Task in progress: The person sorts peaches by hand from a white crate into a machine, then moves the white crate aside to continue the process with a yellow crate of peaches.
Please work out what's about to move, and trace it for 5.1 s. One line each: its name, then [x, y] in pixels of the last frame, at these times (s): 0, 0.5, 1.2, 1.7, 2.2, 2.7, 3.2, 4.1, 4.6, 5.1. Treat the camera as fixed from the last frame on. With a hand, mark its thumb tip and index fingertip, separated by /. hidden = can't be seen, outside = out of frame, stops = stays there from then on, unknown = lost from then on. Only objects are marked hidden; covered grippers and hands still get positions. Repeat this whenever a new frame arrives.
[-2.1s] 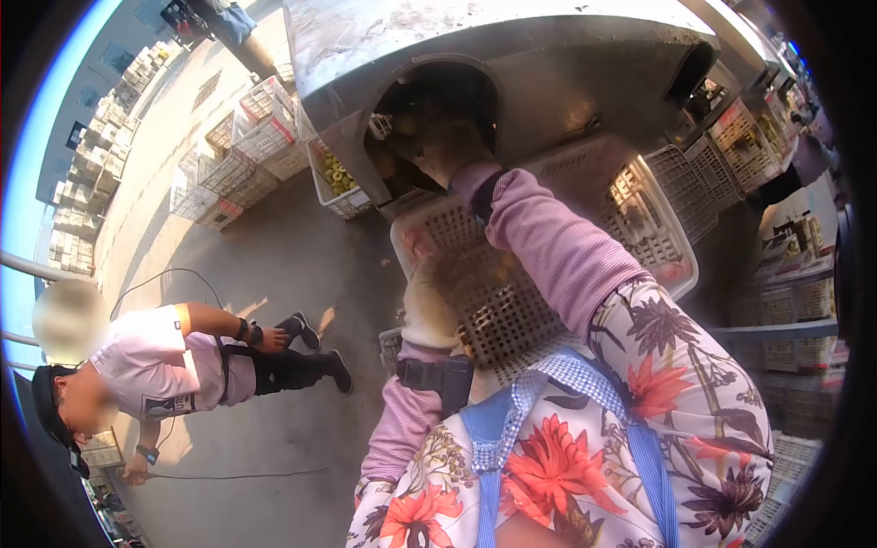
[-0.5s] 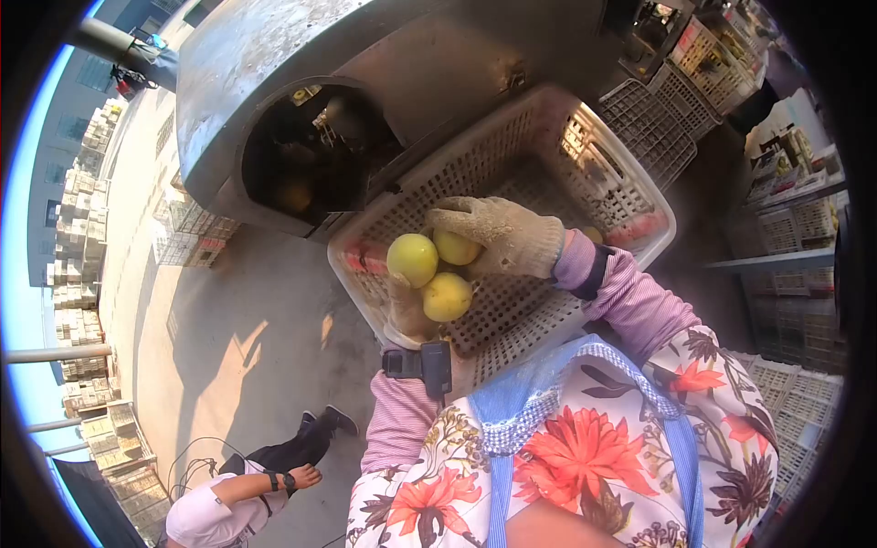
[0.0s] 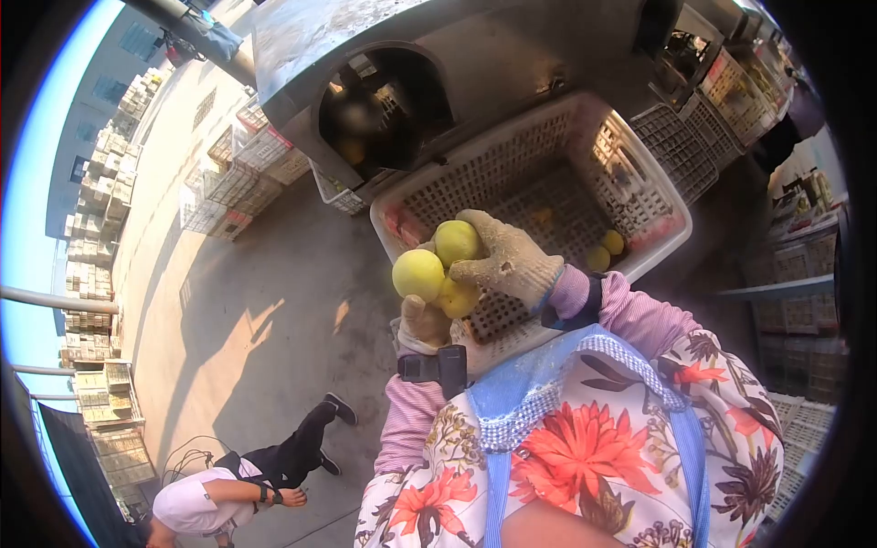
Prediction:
yellow-green peach: [458, 242] [394, 139] hidden hidden hidden hidden hidden hidden hidden hidden
pale green peach: [418, 274] [385, 238] [407, 254] [378, 142] hidden hidden hidden hidden hidden hidden
yellow peach: [456, 296] [418, 275] [424, 302] [403, 244] [402, 240] [381, 160] hidden hidden hidden hidden
yellow-green peach: [612, 242] [612, 242] [612, 242] [612, 242] [612, 242] [612, 242] [612, 242] [552, 175] [506, 193] [398, 152]
yellow-green peach: [598, 258] [598, 258] [598, 258] [598, 258] [598, 258] [598, 258] [598, 258] [548, 224] [508, 238] [423, 257]
left hand: [406, 302]/[435, 247] [377, 253]/[398, 226] [366, 248]/[418, 230] [365, 236]/[389, 217] [363, 233]/[398, 219] [365, 223]/[387, 215] [488, 217]/[489, 218] [536, 215]/[549, 217] [493, 212]/[495, 189] [444, 246]/[431, 225]
right hand: [456, 269]/[462, 221] [389, 173]/[401, 138] [416, 285]/[383, 233] [369, 155]/[379, 118] [408, 279]/[389, 212] [376, 189]/[388, 145] [487, 172]/[476, 149] [558, 199]/[546, 174] [518, 240]/[496, 168] [396, 183]/[413, 144]

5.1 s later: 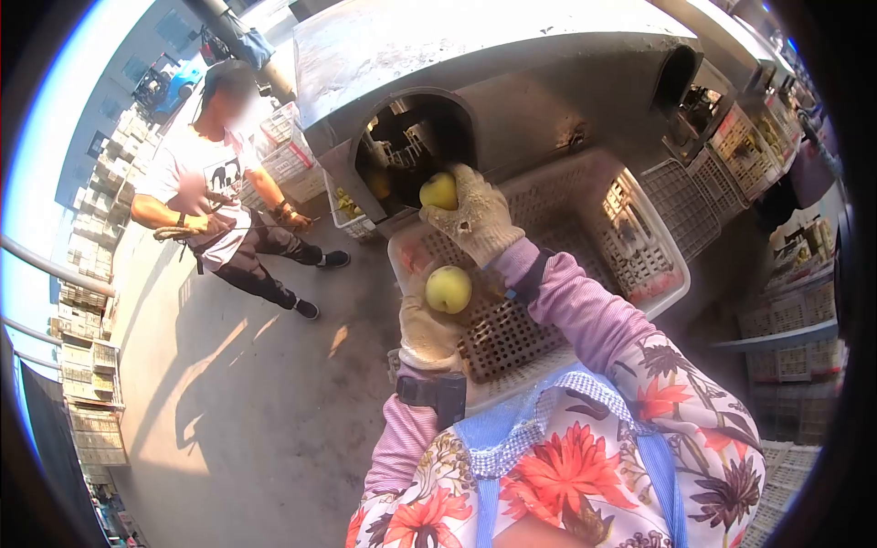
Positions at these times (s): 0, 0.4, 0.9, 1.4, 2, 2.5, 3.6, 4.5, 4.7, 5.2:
white plastic crate: [541, 267] [541, 267] [541, 267] [532, 281] [529, 294] [414, 398] [398, 354] [375, 347] stops
yellow-green peach: [448, 289] [388, 281] [411, 311] hidden hidden hidden hidden hidden hidden hidden
left hand: [466, 282]/[455, 261] [380, 275]/[405, 257] [405, 254]/[446, 249] [414, 293]/[393, 281] [432, 325]/[420, 311] [328, 507]/[312, 491] [676, 443]/[677, 440] [684, 477]/[683, 474] [673, 509]/[674, 505] outside
right hand: [428, 219]/[446, 185] [385, 169]/[407, 146] [438, 316]/[422, 260] [377, 169]/[394, 145] [648, 227]/[654, 219] [512, 327]/[508, 313] [442, 366]/[439, 367] outside outside outside/[503, 547]

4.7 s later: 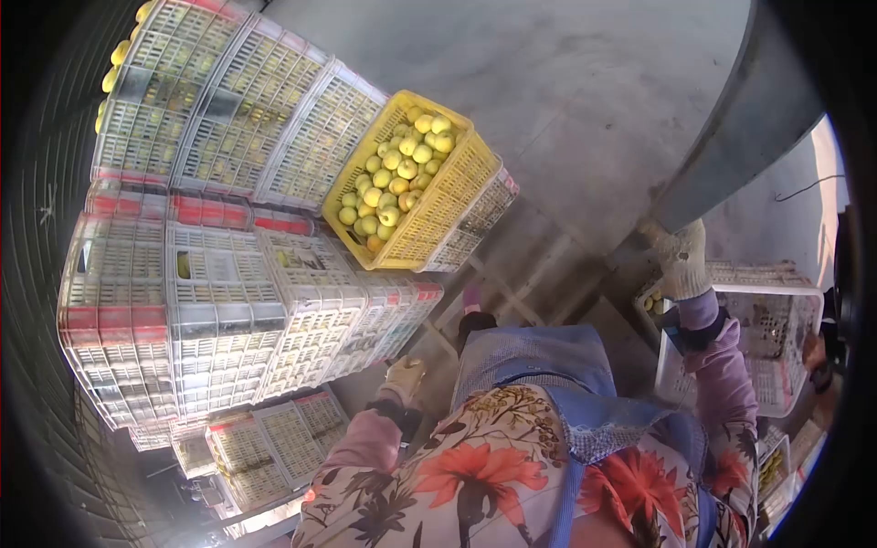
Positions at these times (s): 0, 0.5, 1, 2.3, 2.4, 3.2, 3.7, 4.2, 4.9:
yellow crate of peaches: [407, 181] [392, 167] [389, 162] [411, 166] [411, 170] [458, 202] [504, 253] [540, 426] [670, 504]
left hand: [425, 368]/[422, 365] [350, 240]/[336, 240] [350, 228]/[350, 236] [361, 221]/[358, 221] [360, 218]/[360, 220] [387, 168]/[398, 185] [416, 130]/[426, 156] [605, 225]/[569, 236] [799, 344]/[767, 334]
right hand: [644, 219]/[657, 192] [573, 259]/[581, 257] [429, 114]/[438, 111] [474, 144]/[482, 148] [475, 153]/[483, 159] [522, 230]/[520, 245] [569, 337]/[551, 348] [500, 510]/[494, 501] outside/[558, 547]

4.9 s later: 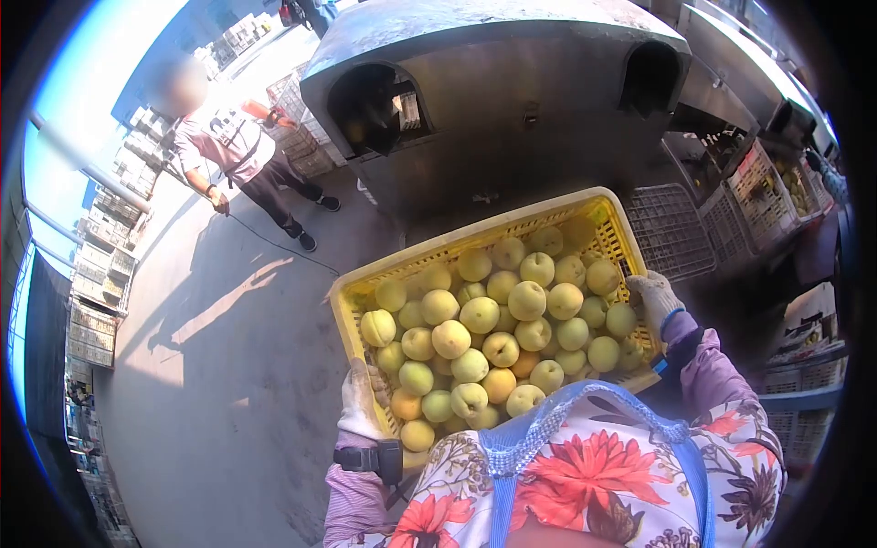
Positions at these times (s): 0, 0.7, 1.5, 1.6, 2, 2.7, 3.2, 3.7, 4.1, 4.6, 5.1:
yellow crate of peaches: [493, 329] [471, 280] [473, 290] stops
pale green peach: hidden hidden [416, 274] [408, 264] [384, 182] hidden hidden hidden hidden hidden hidden
yellow peach: hidden hidden [404, 316] [398, 307] [365, 253] [384, 246] hidden hidden hidden hidden hidden
yellow-green peach: hidden hidden hidden hidden hidden hidden hidden [446, 244] [422, 250] hidden hidden
left hand: [345, 346]/[365, 363] [347, 289]/[352, 295] [396, 280]/[416, 266] [388, 269]/[409, 257] [358, 254]/[369, 235] [396, 272]/[397, 245] [447, 313]/[453, 275] [441, 304]/[453, 272] [442, 302]/[446, 270] [359, 292]/[385, 274] [353, 298]/[358, 271]
right hand: [633, 279]/[631, 283] [593, 230]/[603, 231] [414, 301]/[417, 252] [399, 292]/[409, 243] [372, 195]/[390, 157] [367, 267]/[390, 212] [364, 166]/[383, 130] [442, 268]/[444, 231] [427, 246]/[412, 237] [352, 165]/[367, 122] [362, 314]/[358, 259]

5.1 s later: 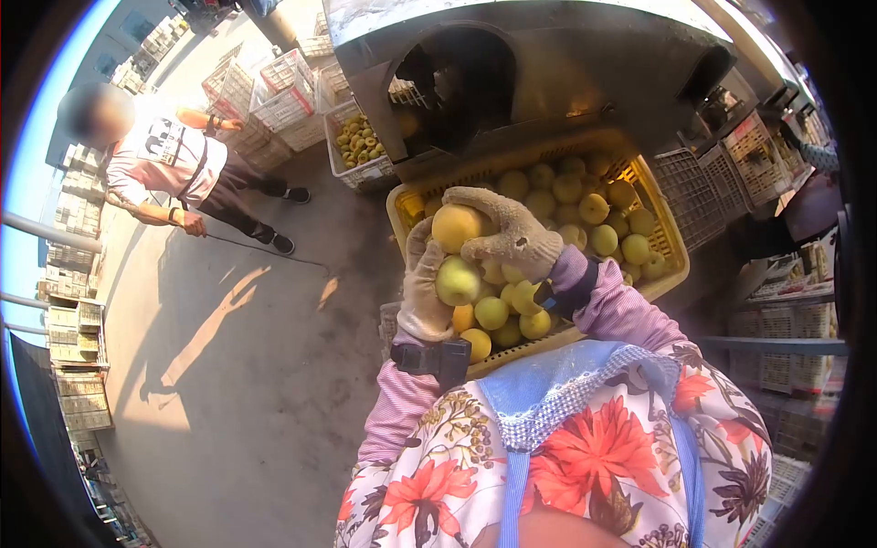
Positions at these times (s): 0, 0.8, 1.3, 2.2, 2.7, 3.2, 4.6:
orange-yellow peach: [456, 227] [454, 138] hidden hidden hidden hidden hidden
pale green peach: [458, 281] [443, 265] [409, 253] hidden hidden hidden hidden
left hand: [438, 241]/[435, 217] [421, 235]/[426, 224] [404, 253]/[410, 230] [501, 332]/[501, 301] [544, 276]/[532, 253] [529, 289]/[537, 260] [388, 252]/[452, 237]
right hand: [461, 252]/[447, 196] [442, 163]/[463, 120] [408, 190]/[422, 136] [472, 155]/[479, 130] [550, 191]/[537, 189] [554, 176]/[537, 188] [429, 145]/[441, 101]

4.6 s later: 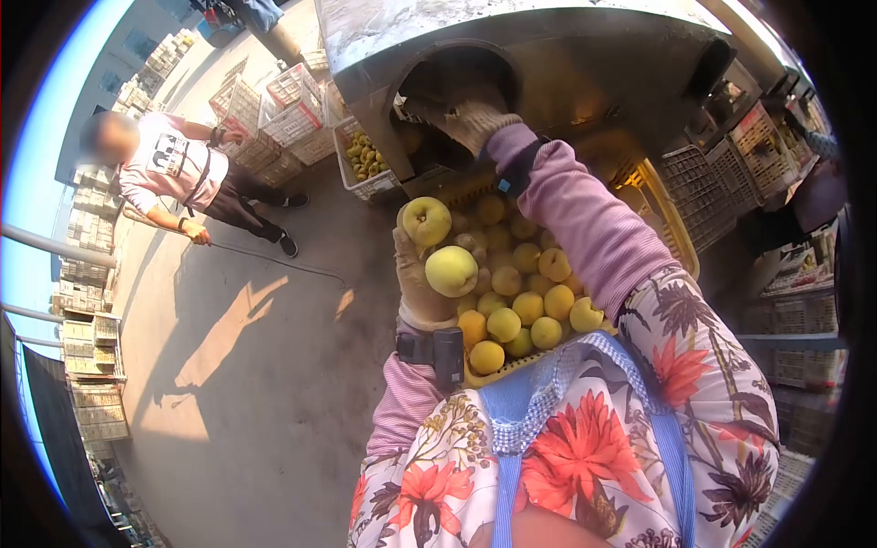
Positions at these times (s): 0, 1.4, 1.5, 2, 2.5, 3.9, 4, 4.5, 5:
pale green peach: [451, 270] [464, 250] [462, 244] [453, 147] hidden hidden hidden hidden hidden
yellow peach: hidden hidden hidden hidden [496, 213] [555, 244] [556, 247] [681, 189] [479, 266]
left hand: [385, 236]/[449, 222] [443, 244]/[466, 225] [441, 241]/[466, 222] [502, 291]/[497, 260] [511, 350]/[505, 312] [515, 352]/[505, 306] [515, 355]/[505, 311] [514, 360]/[506, 319] [401, 319]/[465, 270]
right hand: [425, 136]/[436, 97] [456, 284]/[457, 222] [457, 279]/[456, 219] [442, 180]/[458, 129] [502, 213]/[502, 181] [563, 251]/[547, 221] [570, 250]/[550, 220] [691, 194]/[674, 175] [494, 301]/[480, 233]

